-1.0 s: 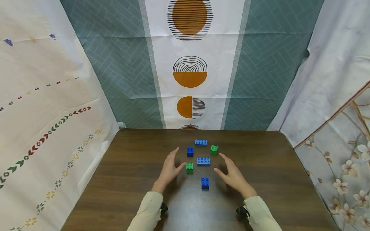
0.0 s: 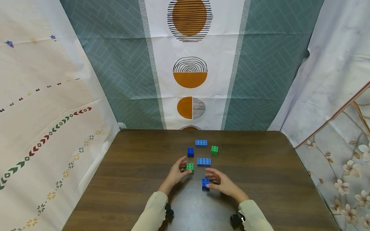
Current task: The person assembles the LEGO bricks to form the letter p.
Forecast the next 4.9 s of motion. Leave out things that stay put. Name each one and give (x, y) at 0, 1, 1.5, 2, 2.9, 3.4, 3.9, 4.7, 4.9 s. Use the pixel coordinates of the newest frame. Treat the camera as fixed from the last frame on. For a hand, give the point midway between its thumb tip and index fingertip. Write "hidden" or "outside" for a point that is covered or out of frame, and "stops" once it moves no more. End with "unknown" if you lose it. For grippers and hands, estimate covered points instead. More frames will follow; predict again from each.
dark blue square LEGO brick: (205, 184) (206, 184) (206, 183) (205, 177) (205, 172) stops
green square LEGO brick: (190, 168) (190, 168) (190, 168) (190, 168) (190, 168) (191, 168) (191, 167) (201, 167) (202, 167)
left hand: (187, 164) (188, 168) (188, 168) (188, 168) (188, 168) (188, 168) (189, 167) (199, 167) (200, 167)

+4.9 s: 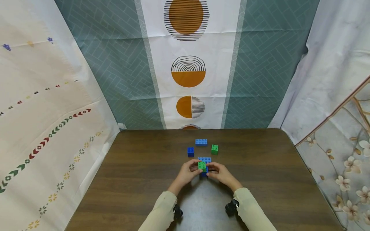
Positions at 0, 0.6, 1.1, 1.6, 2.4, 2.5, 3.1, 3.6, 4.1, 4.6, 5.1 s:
right hand: (205, 170) (205, 170) (204, 170) (205, 171) (204, 171) (205, 171) (205, 170) (208, 165) (207, 157) (204, 158) (205, 160)

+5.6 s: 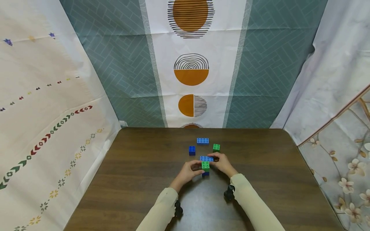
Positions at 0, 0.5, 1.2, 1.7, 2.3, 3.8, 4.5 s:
light blue long LEGO brick: (206, 158) (209, 159) (214, 158) (215, 157) (212, 158) (209, 162) (209, 162)
right hand: (207, 160) (209, 159) (214, 158) (215, 157) (212, 158) (207, 163) (206, 162)

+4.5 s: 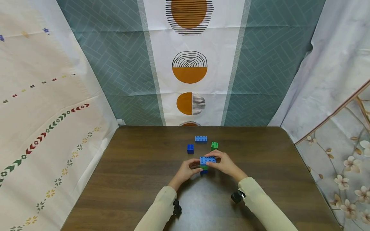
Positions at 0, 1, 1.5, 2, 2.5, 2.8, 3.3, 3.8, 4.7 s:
right hand: (204, 160) (203, 162) (204, 161) (204, 161) (203, 161) (203, 162) (203, 162) (203, 162) (205, 148)

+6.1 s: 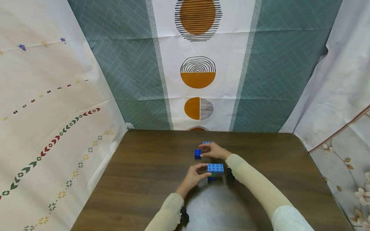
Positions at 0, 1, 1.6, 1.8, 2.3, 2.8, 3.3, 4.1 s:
dark blue square LEGO brick: (198, 154) (198, 155) (200, 153) (202, 152) (206, 152) (211, 153) (214, 153) (213, 163)
right hand: (198, 152) (197, 155) (200, 152) (201, 152) (206, 151) (211, 152) (215, 153) (214, 163)

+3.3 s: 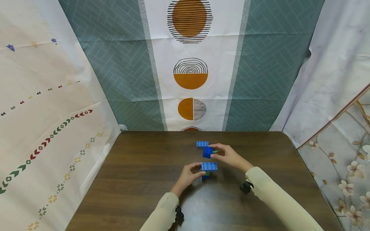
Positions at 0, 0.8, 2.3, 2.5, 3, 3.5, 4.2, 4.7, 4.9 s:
dark blue square LEGO brick: (208, 152) (207, 162) stops
right hand: (208, 152) (207, 161) (205, 162) (204, 162) (205, 162) (205, 162) (211, 152) (215, 143) (216, 144)

